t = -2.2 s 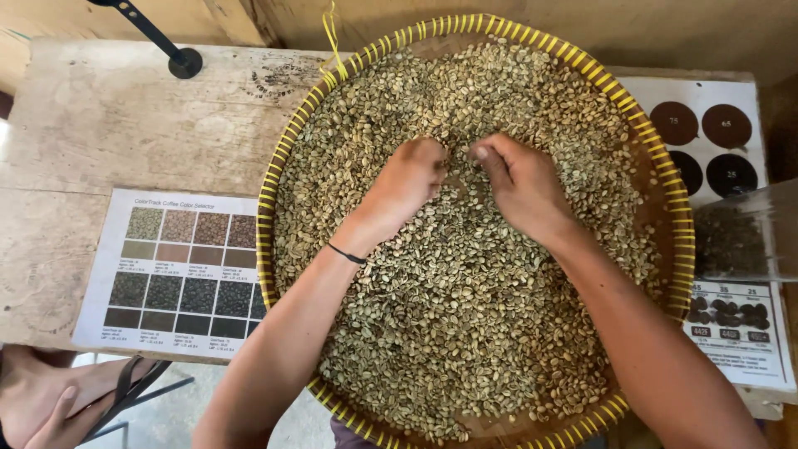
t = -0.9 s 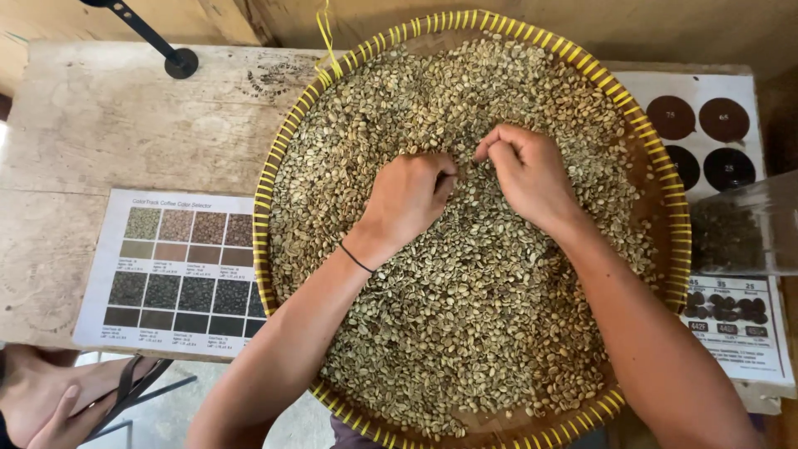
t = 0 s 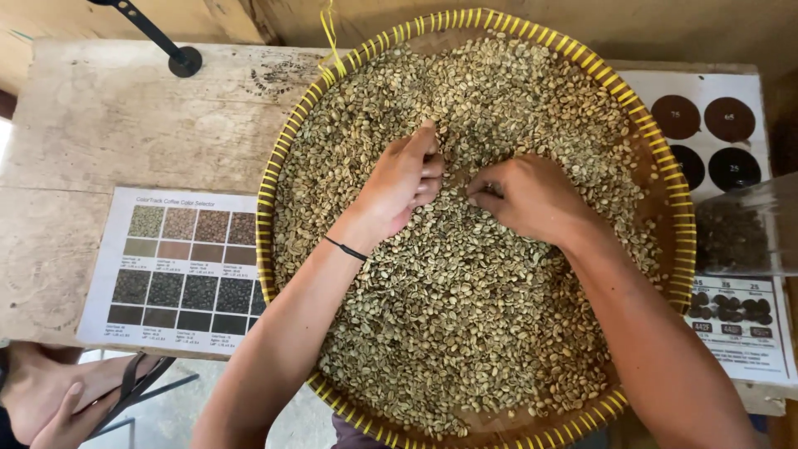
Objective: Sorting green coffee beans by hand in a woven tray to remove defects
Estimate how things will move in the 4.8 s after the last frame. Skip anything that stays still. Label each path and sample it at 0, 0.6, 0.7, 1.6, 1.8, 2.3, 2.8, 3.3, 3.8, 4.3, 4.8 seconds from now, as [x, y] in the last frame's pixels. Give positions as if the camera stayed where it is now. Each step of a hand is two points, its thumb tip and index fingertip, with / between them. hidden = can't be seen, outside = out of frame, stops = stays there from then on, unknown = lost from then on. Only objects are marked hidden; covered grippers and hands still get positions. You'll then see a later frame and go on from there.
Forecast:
handful of dark defective coffee beans: hidden hidden hidden [481, 195] [505, 203] [454, 221] hidden hidden hidden hidden hidden
left hand: [430, 126]/[440, 150] [419, 130]/[438, 134] [420, 134]/[441, 139] [454, 156]/[503, 155] [508, 197]/[538, 170] [455, 225]/[491, 166] [321, 355]/[298, 304] [302, 347]/[277, 303] [347, 272]/[286, 228] [502, 269]/[464, 202] [554, 307]/[543, 227]
right hand: [484, 203]/[475, 201] [477, 212]/[474, 203] [476, 207]/[470, 202] [483, 170]/[468, 173] [477, 171]/[455, 175] [425, 178]/[411, 195] [413, 218]/[445, 266] [522, 151]/[490, 154] [494, 205]/[468, 210] [488, 197]/[466, 192] [502, 175]/[484, 163]

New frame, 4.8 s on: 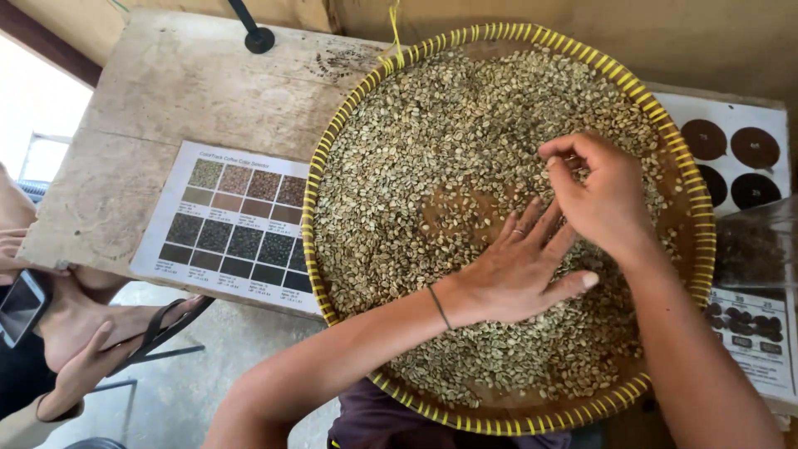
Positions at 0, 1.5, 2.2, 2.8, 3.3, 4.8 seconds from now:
left hand: [595, 281]/[586, 217] [468, 188]/[469, 184] [454, 185]/[459, 182] [462, 191]/[457, 187] [453, 158]/[449, 158] [435, 204]/[441, 203]
right hand: [554, 167]/[539, 154] [505, 184]/[507, 170] [485, 184]/[479, 179] [483, 188]/[478, 180] [481, 188]/[477, 188] [473, 199]/[462, 201]

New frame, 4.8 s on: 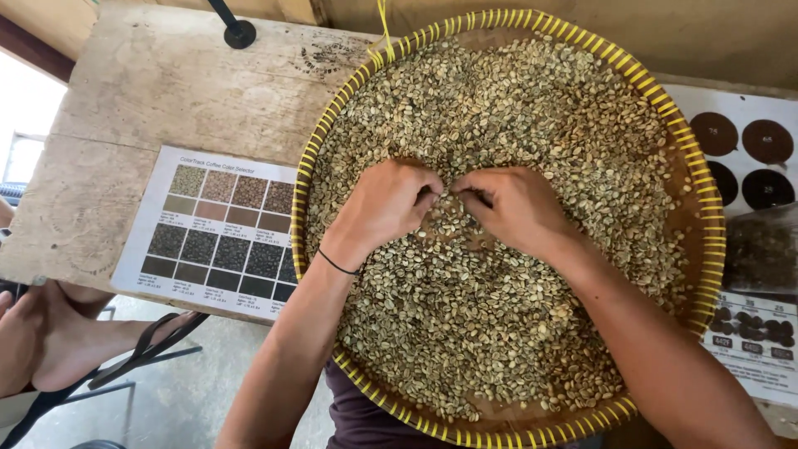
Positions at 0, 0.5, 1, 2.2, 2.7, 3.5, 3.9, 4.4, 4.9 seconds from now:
left hand: [430, 203]/[436, 202] [434, 182]/[435, 188] [423, 164]/[438, 176] [411, 217]/[418, 216] [408, 186]/[417, 188] [424, 193]/[435, 197] [441, 225]/[443, 219] [442, 207]/[444, 205] [408, 197]/[423, 201]
right hand: [470, 199]/[458, 200] [461, 211]/[453, 207] [440, 228]/[434, 226] [475, 206]/[472, 223] [479, 226]/[473, 215] [495, 207]/[484, 200] [490, 205]/[476, 214] [459, 251]/[454, 239] [478, 209]/[464, 211]

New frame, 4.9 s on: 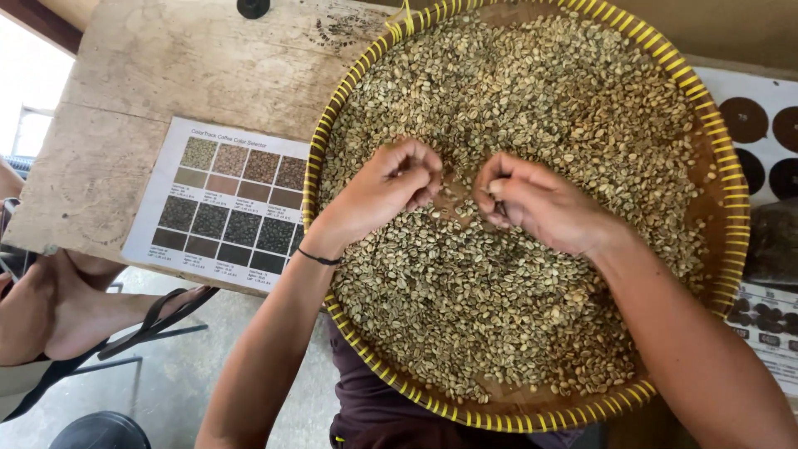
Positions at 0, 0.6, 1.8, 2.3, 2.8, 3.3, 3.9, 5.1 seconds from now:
left hand: [423, 175]/[438, 180] [419, 219]/[424, 217] [418, 207]/[422, 203] [415, 187]/[428, 200] [416, 199]/[432, 207] [423, 224]/[430, 221] [429, 156]/[437, 170] [467, 244]/[473, 234]
right hand: [495, 190]/[480, 191] [495, 175]/[489, 171] [477, 206]/[469, 201] [444, 230]/[436, 225] [477, 205]/[464, 201] [480, 204]/[462, 214] [456, 233]/[454, 220] [492, 245]/[481, 226]

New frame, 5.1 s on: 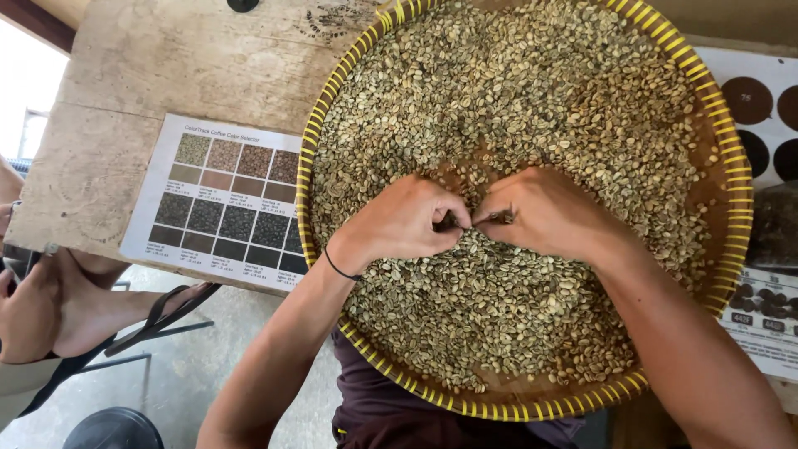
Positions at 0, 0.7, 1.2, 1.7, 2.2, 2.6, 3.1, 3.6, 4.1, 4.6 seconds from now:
left hand: [462, 233]/[468, 223] [465, 193]/[466, 202] [456, 162]/[470, 171] [472, 194]/[477, 189] [476, 208]/[478, 205] [464, 169]/[473, 181] [468, 158]/[475, 171] [483, 192]/[495, 205] [494, 233]/[494, 228] [479, 206]/[482, 198]
right hand: [489, 233]/[478, 215] [515, 194]/[497, 193] [491, 219]/[484, 201] [492, 231]/[486, 197] [526, 190]/[517, 190] [523, 196]/[505, 207] [502, 231]/[494, 219] [529, 192]/[525, 188] [543, 180]/[519, 197] [513, 227]/[499, 211]

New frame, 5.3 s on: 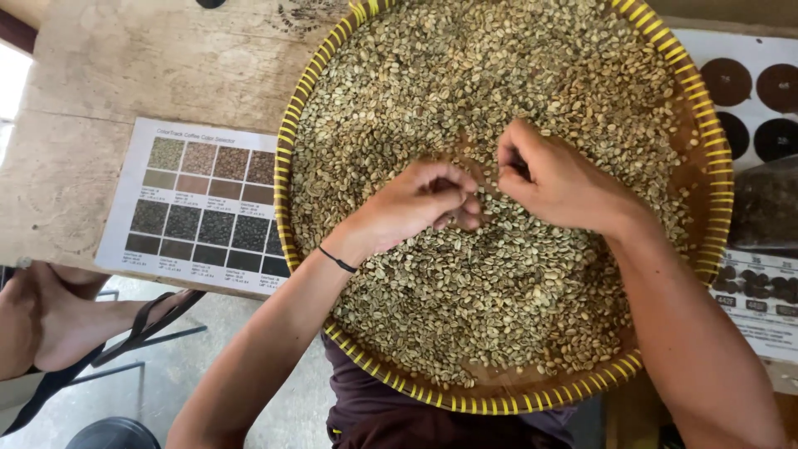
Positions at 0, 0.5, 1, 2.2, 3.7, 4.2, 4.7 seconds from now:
left hand: [462, 193]/[478, 197] [486, 224]/[489, 222] [486, 211]/[486, 207] [594, 161]/[580, 81] [481, 158]/[499, 128] [474, 133]/[497, 108] [494, 184]/[507, 178]
right hand: [508, 178]/[505, 173] [521, 162]/[505, 180] [528, 162]/[504, 174] [517, 125]/[479, 127] [746, 208]/[680, 195] [534, 186]/[515, 186] [546, 169]/[526, 162]

